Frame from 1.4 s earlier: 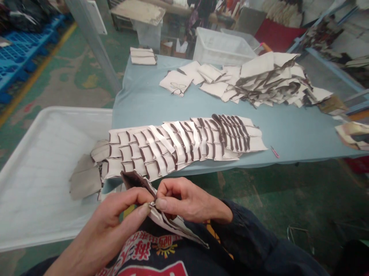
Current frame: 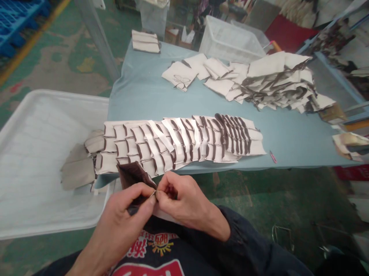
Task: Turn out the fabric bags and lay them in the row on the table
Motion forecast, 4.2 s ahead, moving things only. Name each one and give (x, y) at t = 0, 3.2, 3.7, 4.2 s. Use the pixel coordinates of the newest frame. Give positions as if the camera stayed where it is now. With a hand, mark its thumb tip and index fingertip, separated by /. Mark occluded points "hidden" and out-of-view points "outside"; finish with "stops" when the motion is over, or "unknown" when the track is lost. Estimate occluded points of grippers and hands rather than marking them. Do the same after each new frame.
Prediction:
white fabric strap: (153, 148) (147, 144) (145, 139) (146, 141)
right hand: (156, 197)/(162, 198) (151, 148)/(157, 150) (151, 144)/(152, 147) (148, 144)/(150, 144)

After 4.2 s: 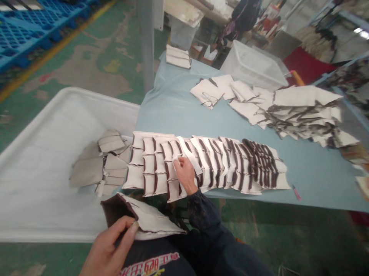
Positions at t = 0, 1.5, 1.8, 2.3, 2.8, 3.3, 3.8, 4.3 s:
beige fabric bag with brown lining: hidden (190, 247) (178, 240) (169, 234) (191, 256) (187, 250) (186, 237) (185, 228)
white fabric strap: (183, 163) (215, 266) (202, 271) outside (215, 253) (217, 262) (202, 237) (207, 231)
right hand: (176, 161)/(178, 161) (222, 272)/(217, 258) (203, 263)/(203, 268) (198, 254)/(201, 267) (209, 235)/(212, 241) (216, 246)/(213, 253) (203, 223)/(196, 228) (203, 216)/(195, 221)

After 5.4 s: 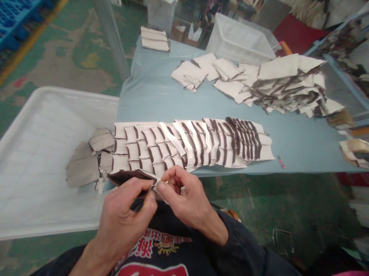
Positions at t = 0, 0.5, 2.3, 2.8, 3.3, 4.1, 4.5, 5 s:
beige fabric bag with brown lining: (141, 182) (144, 193) (154, 194) (153, 193) (154, 191) (151, 199) (151, 205) (153, 202)
white fabric strap: (161, 193) (169, 222) (155, 252) (157, 256) (155, 253) (154, 265) (156, 270) (156, 265)
left hand: (150, 188)/(158, 193) (153, 196)/(158, 206) (131, 201)/(151, 202) (155, 204)/(144, 209) (152, 202)/(142, 220) (147, 214)/(144, 228) unknown
right hand: (155, 184)/(161, 187) (152, 191)/(166, 196) (149, 217)/(165, 218) (159, 210)/(163, 208) (159, 196)/(162, 203) (148, 226)/(163, 217) (151, 231)/(160, 225) (161, 219)/(168, 227)

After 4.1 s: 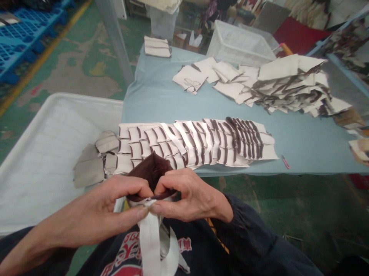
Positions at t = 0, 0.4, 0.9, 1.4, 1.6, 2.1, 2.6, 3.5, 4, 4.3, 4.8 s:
beige fabric bag with brown lining: (151, 188) (150, 193) (153, 191) (159, 186) (166, 185) (170, 202) (168, 196) (165, 195) (166, 198) (169, 198) (172, 206)
white fabric strap: (152, 245) (154, 249) (154, 246) (157, 243) (159, 240) (160, 249) (165, 251) (170, 247) (174, 249) (173, 247) (166, 233)
right hand: (147, 210)/(161, 205) (150, 215)/(159, 211) (159, 206)/(166, 214) (159, 200)/(161, 196) (165, 194)/(165, 192) (169, 191)/(171, 196) (175, 189)/(180, 201) (170, 190)/(174, 198) (176, 202)/(177, 199) (179, 206)/(176, 194) (170, 194)/(159, 183)

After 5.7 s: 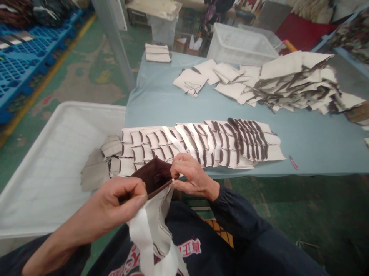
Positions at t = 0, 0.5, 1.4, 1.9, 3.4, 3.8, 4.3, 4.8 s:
beige fabric bag with brown lining: (159, 207) (153, 202) (174, 235) (180, 261) (184, 240) (190, 240) (198, 239) (204, 229)
white fabric strap: (144, 245) (130, 237) outside outside hidden hidden hidden hidden
left hand: (148, 195)/(126, 210) (112, 176)/(116, 182) (174, 199)/(168, 211) (179, 218)/(173, 229) (176, 202)/(168, 209) (177, 202)/(171, 213) (189, 196)/(187, 206) (195, 200)/(196, 205)
right hand: (167, 186)/(173, 181) (176, 192)/(180, 192) (182, 215)/(188, 191) (189, 218)/(187, 222) (187, 202)/(188, 201) (197, 195)/(195, 203) (196, 205)/(199, 202) (205, 202)/(207, 206)

